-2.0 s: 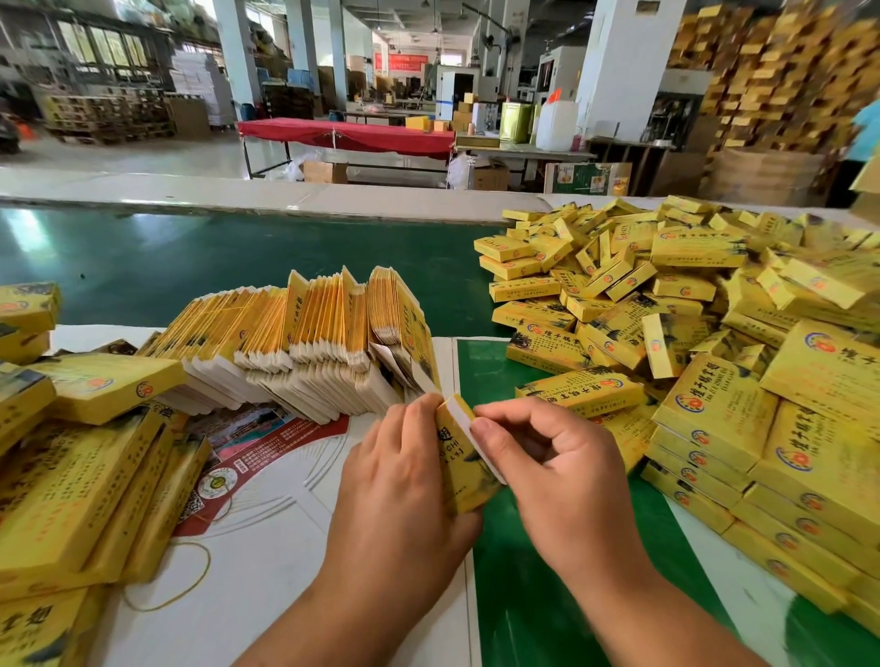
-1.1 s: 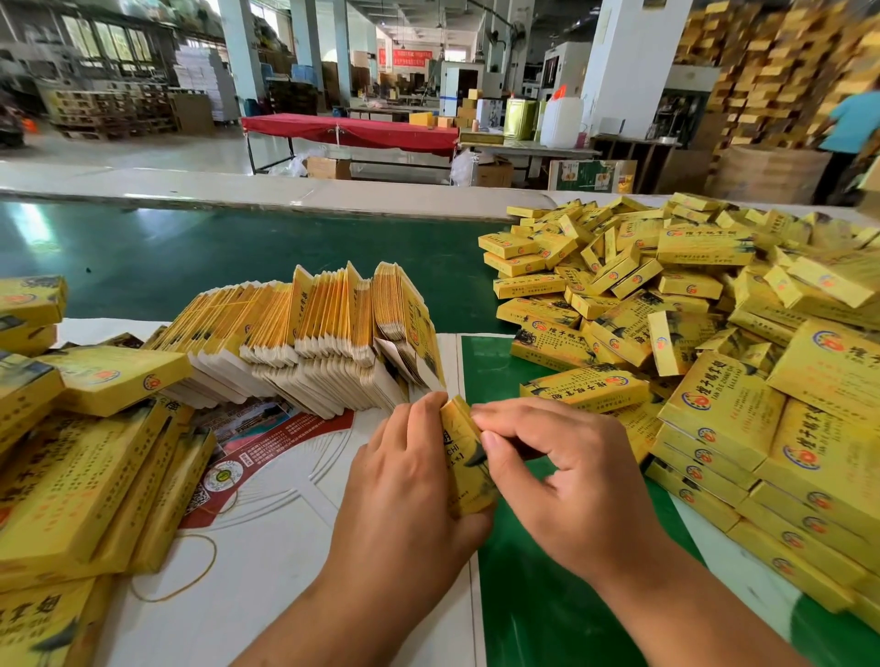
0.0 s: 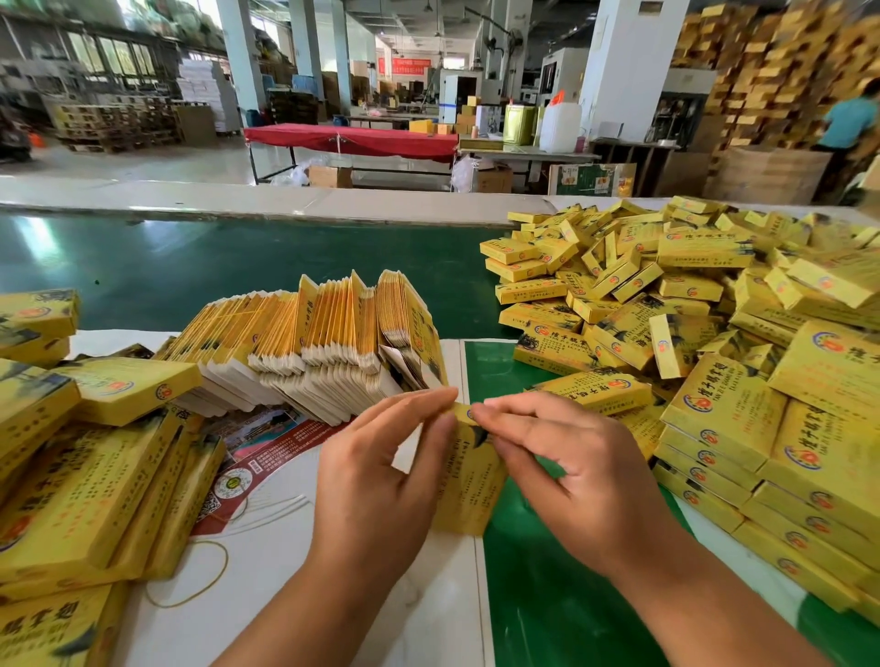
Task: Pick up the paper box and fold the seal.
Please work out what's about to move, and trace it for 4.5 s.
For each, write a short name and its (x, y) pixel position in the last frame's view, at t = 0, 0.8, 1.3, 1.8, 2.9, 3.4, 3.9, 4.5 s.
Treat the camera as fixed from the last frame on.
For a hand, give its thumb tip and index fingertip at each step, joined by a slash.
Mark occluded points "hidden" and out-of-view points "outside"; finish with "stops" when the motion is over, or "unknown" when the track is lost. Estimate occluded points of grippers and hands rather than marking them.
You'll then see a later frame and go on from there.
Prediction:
yellow paper box: (467, 472) (723, 349) outside outside hidden hidden hidden hidden
yellow paper box: hidden hidden hidden hidden (413, 334) (442, 314) (371, 390) (452, 434)
left hand: (450, 415)/(459, 388) (427, 415)/(428, 395) unknown
right hand: (495, 426)/(473, 393) (843, 328)/(833, 280) outside outside (442, 385)/(438, 392) (516, 348)/(513, 345) (424, 529)/(394, 467) (499, 427)/(480, 406)

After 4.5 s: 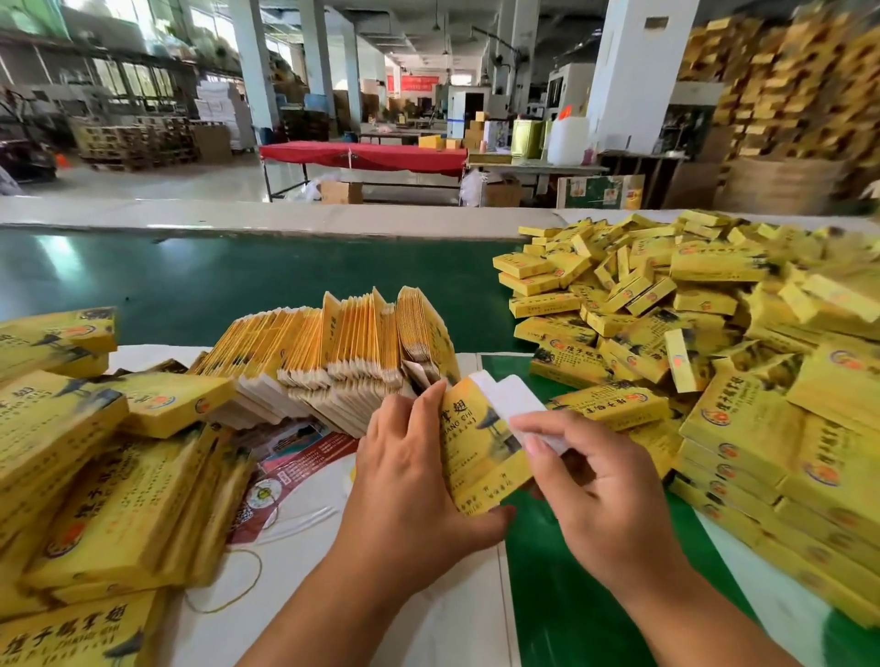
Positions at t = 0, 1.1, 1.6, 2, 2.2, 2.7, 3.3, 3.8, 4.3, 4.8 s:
yellow paper box: (478, 447) (499, 460) (496, 435) (509, 460) (497, 475) (505, 486) (512, 501) (523, 472) (501, 513) (495, 521)
left hand: (523, 514)/(453, 377) (535, 517)/(478, 392) (544, 475)/(497, 375) (544, 458)/(564, 464) (505, 464)/(529, 447) (500, 452)/(516, 462) (480, 428)/(500, 458) (561, 483)/(520, 397) (514, 487)/(561, 466) (506, 483)/(542, 444)
right hand: (524, 440)/(506, 420) (512, 499)/(498, 497) (505, 474)/(522, 373) (507, 457)/(490, 426) (523, 442)/(504, 431) (534, 439)/(518, 453) (548, 412)/(544, 465) (545, 425)/(531, 445) (537, 435)/(539, 404) (542, 442)/(539, 465)

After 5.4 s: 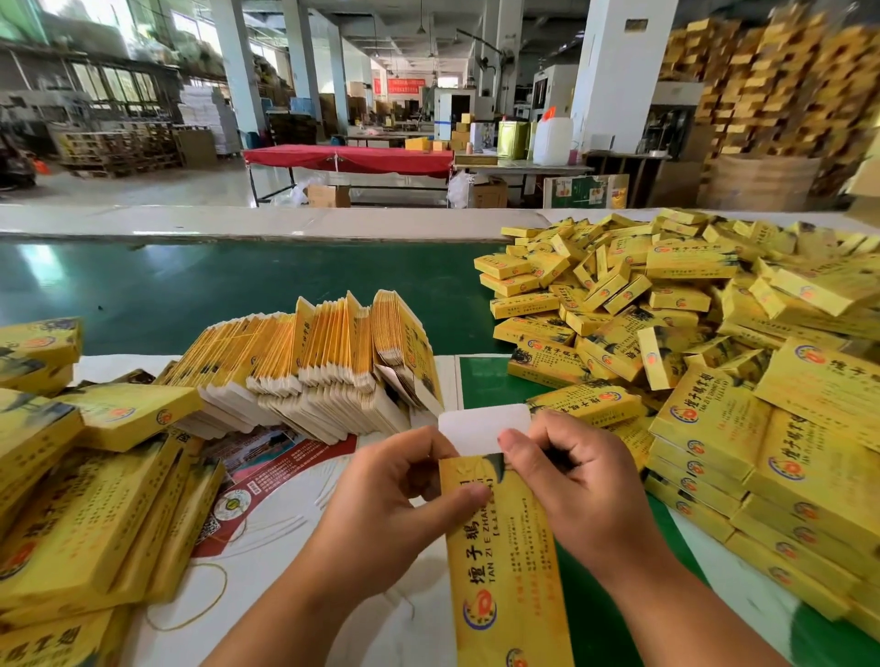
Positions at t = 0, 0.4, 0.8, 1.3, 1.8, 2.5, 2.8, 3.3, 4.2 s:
yellow paper box: (503, 557) (470, 545) (469, 558) (480, 561) (468, 486) (470, 473) (456, 475) (468, 476) (474, 479)
left hand: (488, 491)/(467, 486) (463, 470)/(431, 379) (467, 469)/(439, 455) (465, 463)/(459, 464) (534, 515)/(462, 416) (503, 533)/(455, 395) (490, 518)/(445, 382) (503, 521)/(444, 386) (459, 463)/(458, 437)
right hand: (499, 433)/(528, 481) (501, 462)/(495, 389) (497, 462)/(474, 434) (491, 450)/(469, 447) (503, 436)/(488, 411) (502, 425)/(489, 440) (472, 451)/(473, 432) (468, 462)/(458, 395) (517, 414)/(488, 428)

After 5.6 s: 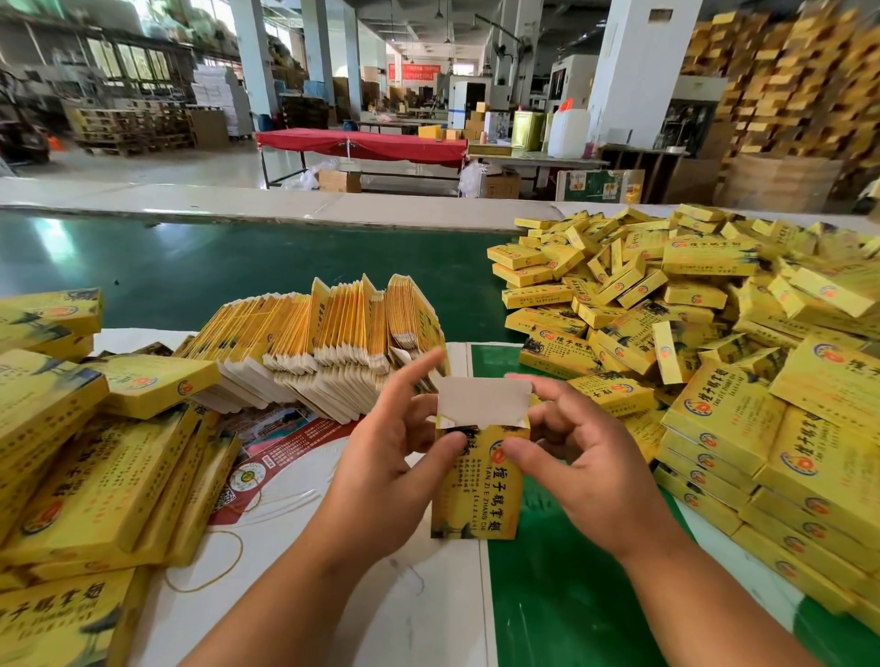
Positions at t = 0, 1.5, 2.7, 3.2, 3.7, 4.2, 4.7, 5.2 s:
yellow paper box: (477, 470) (484, 463) (534, 437) outside outside outside (842, 454) (836, 447)
left hand: (463, 439)/(458, 359) (518, 511)/(484, 414) unknown
right hand: (502, 438)/(505, 373) (508, 420)/(497, 426) (590, 408)/(597, 395) outside outside outside (853, 489)/(845, 429) (553, 448)/(557, 397)

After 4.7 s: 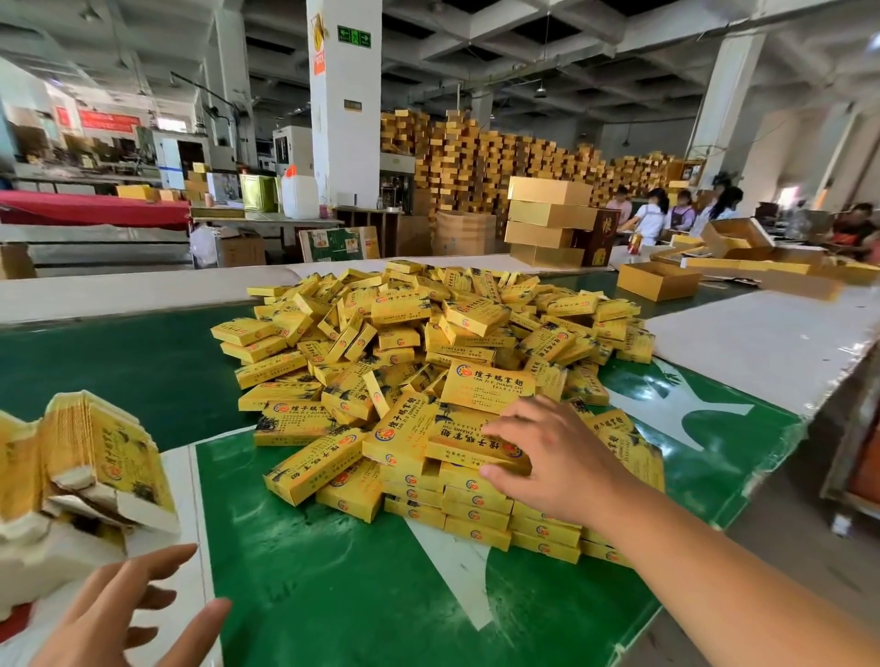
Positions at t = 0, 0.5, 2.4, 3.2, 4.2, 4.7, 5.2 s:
yellow paper box: hidden (106, 463) outside (177, 635) (166, 604) (169, 609) (142, 639)
left hand: (220, 627)/(206, 552) (200, 586)/(177, 558) (126, 610)/(221, 567) (186, 609)/(242, 578) (126, 557)/(160, 543) (87, 563)/(163, 544) (179, 563)/(207, 548)
right hand: (479, 464)/(477, 421) (259, 538)/(266, 480) (222, 551)/(155, 528) (187, 545)/(196, 508) (197, 539)/(190, 580) (199, 530)/(192, 582) (154, 561)/(109, 586)

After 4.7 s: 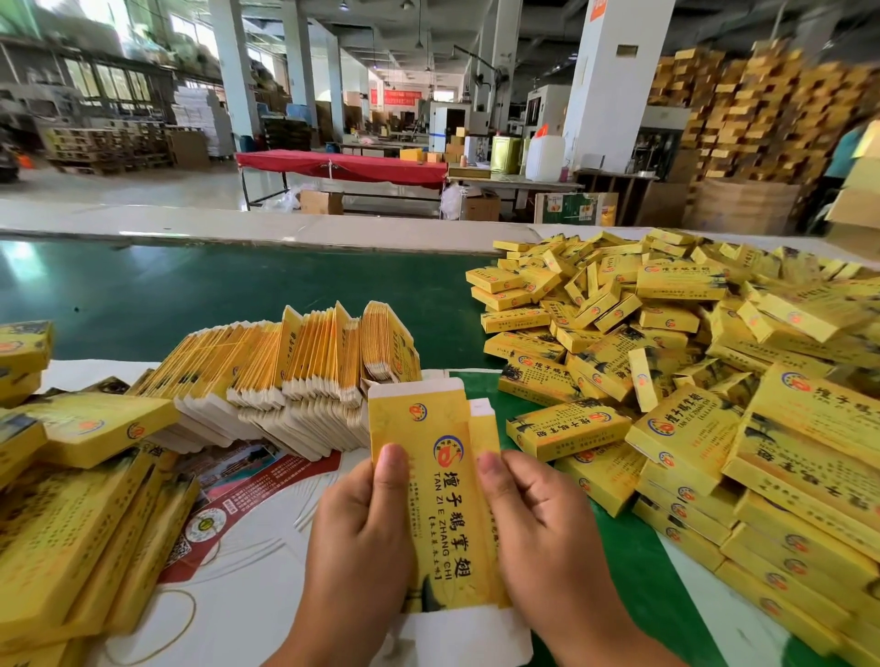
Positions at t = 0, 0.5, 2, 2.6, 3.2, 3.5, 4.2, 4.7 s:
yellow paper box: (443, 516) (426, 533) (481, 586) (460, 571) (456, 579) (455, 583) (451, 513) (462, 505)
left hand: (399, 447)/(448, 456) (474, 485)/(478, 476) (465, 507)/(456, 507) (448, 504)/(437, 448) (439, 471)/(439, 498) (447, 494)/(441, 485) (509, 564)/(443, 474) (500, 573)/(462, 467)
right hand: (482, 458)/(462, 501) (453, 473)/(410, 474) (506, 450)/(520, 508) (480, 483)/(472, 446) (465, 484)/(453, 480) (469, 480)/(457, 491) (467, 464)/(468, 478) (491, 454)/(489, 478)

